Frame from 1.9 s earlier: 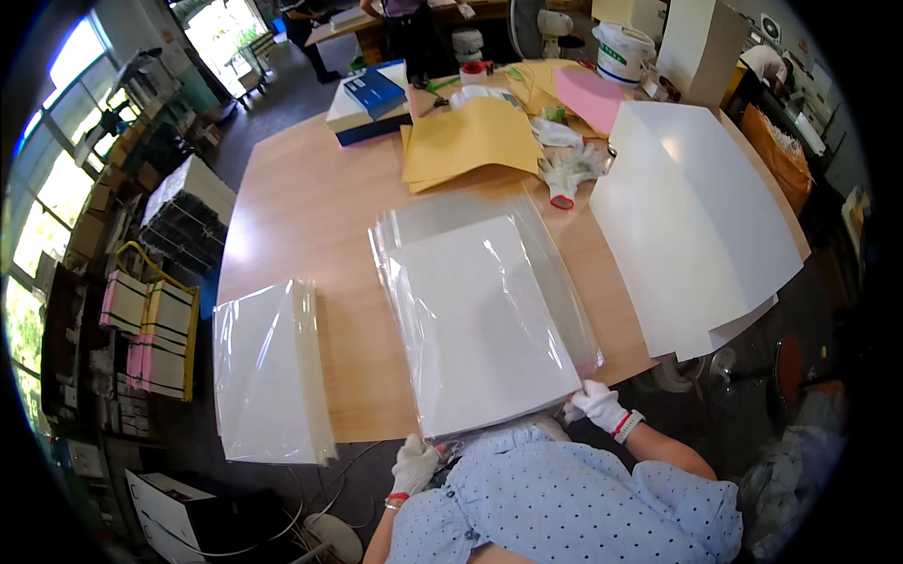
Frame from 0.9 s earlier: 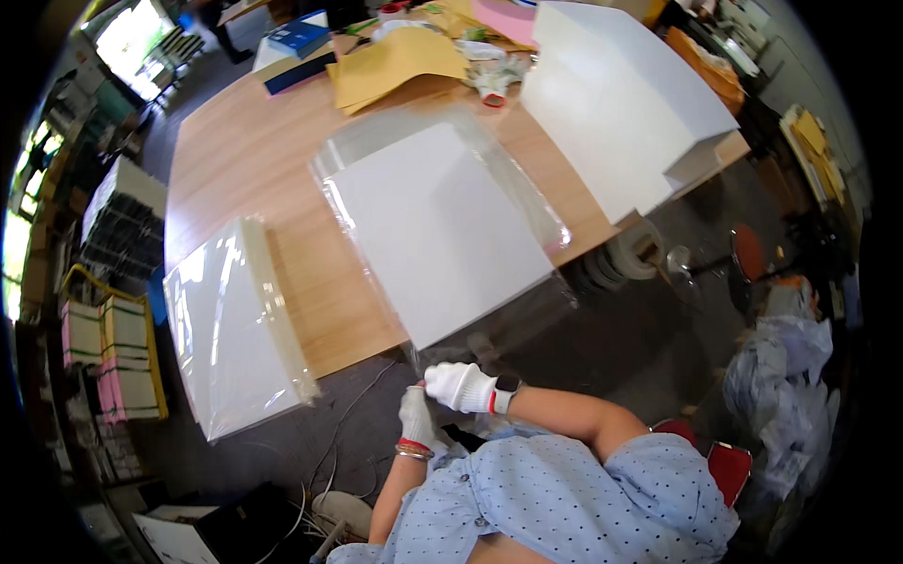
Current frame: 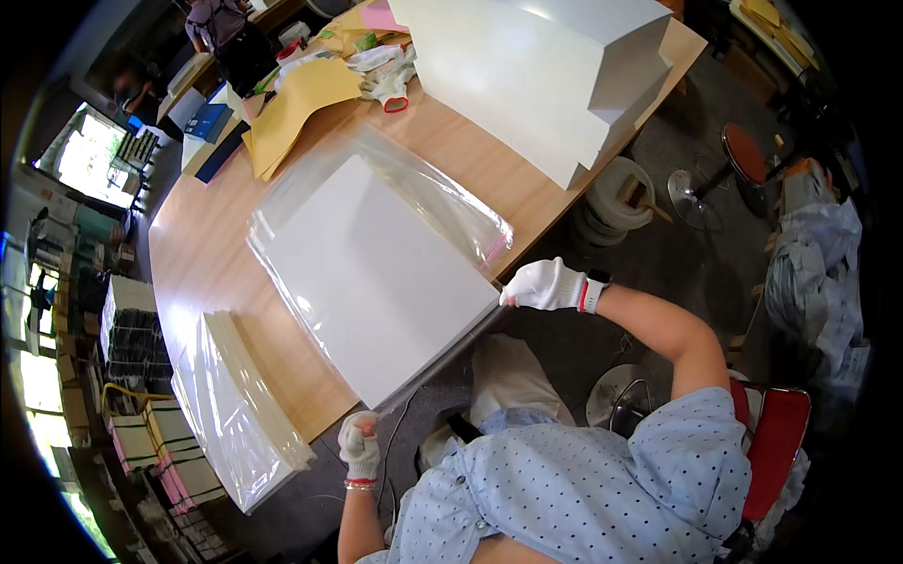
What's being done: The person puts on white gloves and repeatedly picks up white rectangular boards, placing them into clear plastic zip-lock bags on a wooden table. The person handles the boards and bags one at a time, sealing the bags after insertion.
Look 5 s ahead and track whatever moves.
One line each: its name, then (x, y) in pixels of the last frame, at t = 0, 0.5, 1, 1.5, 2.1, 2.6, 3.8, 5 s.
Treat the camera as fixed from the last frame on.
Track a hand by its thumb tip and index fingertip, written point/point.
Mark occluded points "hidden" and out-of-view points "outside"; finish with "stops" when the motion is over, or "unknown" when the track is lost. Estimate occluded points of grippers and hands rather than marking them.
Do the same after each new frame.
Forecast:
white rectangular board: (378, 279) (370, 268) (345, 269) (222, 389) (218, 411) stops
clear plastic bag: (378, 279) (371, 270) (348, 270) (224, 389) (218, 411) stops
white rectangular board: (550, 21) (550, 21) (550, 21) (550, 21) (550, 21) outside outside (507, 50)
left hand: (374, 420)/(371, 421) (364, 403)/(365, 402) (327, 374)/(332, 374) (245, 496)/(232, 482) (227, 472)/(211, 463) (249, 373)/(246, 355) (430, 101)/(465, 99) (441, 26)/(441, 28)
right hand: (510, 298)/(507, 298) (497, 287)/(495, 282) (462, 260)/(462, 261) (285, 396)/(295, 375) (272, 406)/(285, 396) (589, 55)/(597, 32) outside outside/(573, 7)

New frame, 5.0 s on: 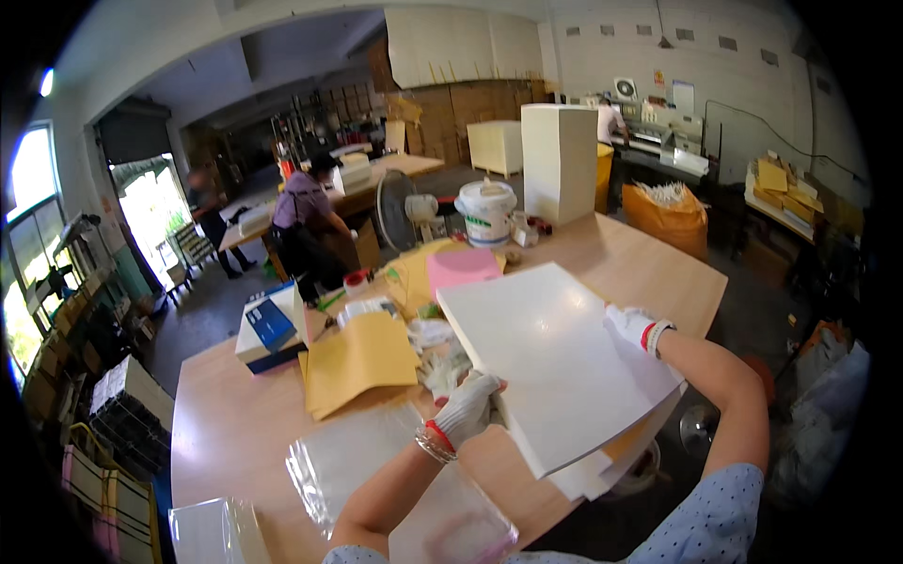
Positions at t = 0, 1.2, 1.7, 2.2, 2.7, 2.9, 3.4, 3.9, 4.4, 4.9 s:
white rectangular board: (557, 360) outside outside (508, 559) (501, 551) (497, 553) (487, 543) (439, 523) (440, 527) (458, 558)
clear plastic bag: (402, 486) (407, 503) (398, 499) (382, 498) (380, 493) (378, 493) (380, 485) (391, 480) (396, 486) (420, 494)
left hand: (510, 386)/(508, 378) (408, 562)/(405, 563) outside outside outside outside (383, 559)/(392, 557) (338, 503)/(339, 502) (368, 521)/(357, 521) (382, 553)/(377, 553)
right hand: (615, 310)/(622, 325) outside (544, 552)/(560, 552) (547, 516)/(564, 518) (544, 510)/(560, 511) (542, 510)/(558, 511) (531, 510)/(550, 510) (460, 460)/(469, 456) (473, 479)/(471, 473) (504, 514)/(500, 506)

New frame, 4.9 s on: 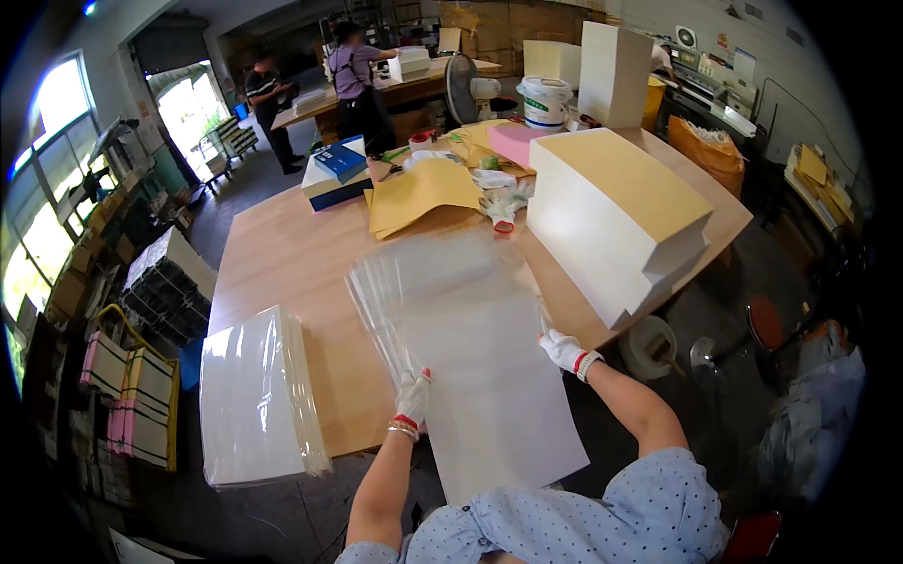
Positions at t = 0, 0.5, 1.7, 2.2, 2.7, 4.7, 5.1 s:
white rectangular board: (494, 395) (489, 389) (465, 321) (472, 335) (472, 335) (423, 323) (376, 338)
clear plastic bag: (466, 321) (462, 325) (465, 325) (474, 340) (472, 348) (424, 325) (374, 337)
left hand: (426, 371)/(418, 377) (425, 383)/(418, 393) (447, 440)/(442, 456) (460, 462)/(474, 468) (442, 470)/(454, 474) (375, 379)/(370, 385) (323, 425)/(320, 418)
right hand: (543, 347)/(540, 340) (545, 363)/(543, 359) (568, 372)/(572, 376) (506, 435)/(510, 433) (562, 445)/(562, 438) (491, 339)/(508, 346) (439, 355)/(448, 349)

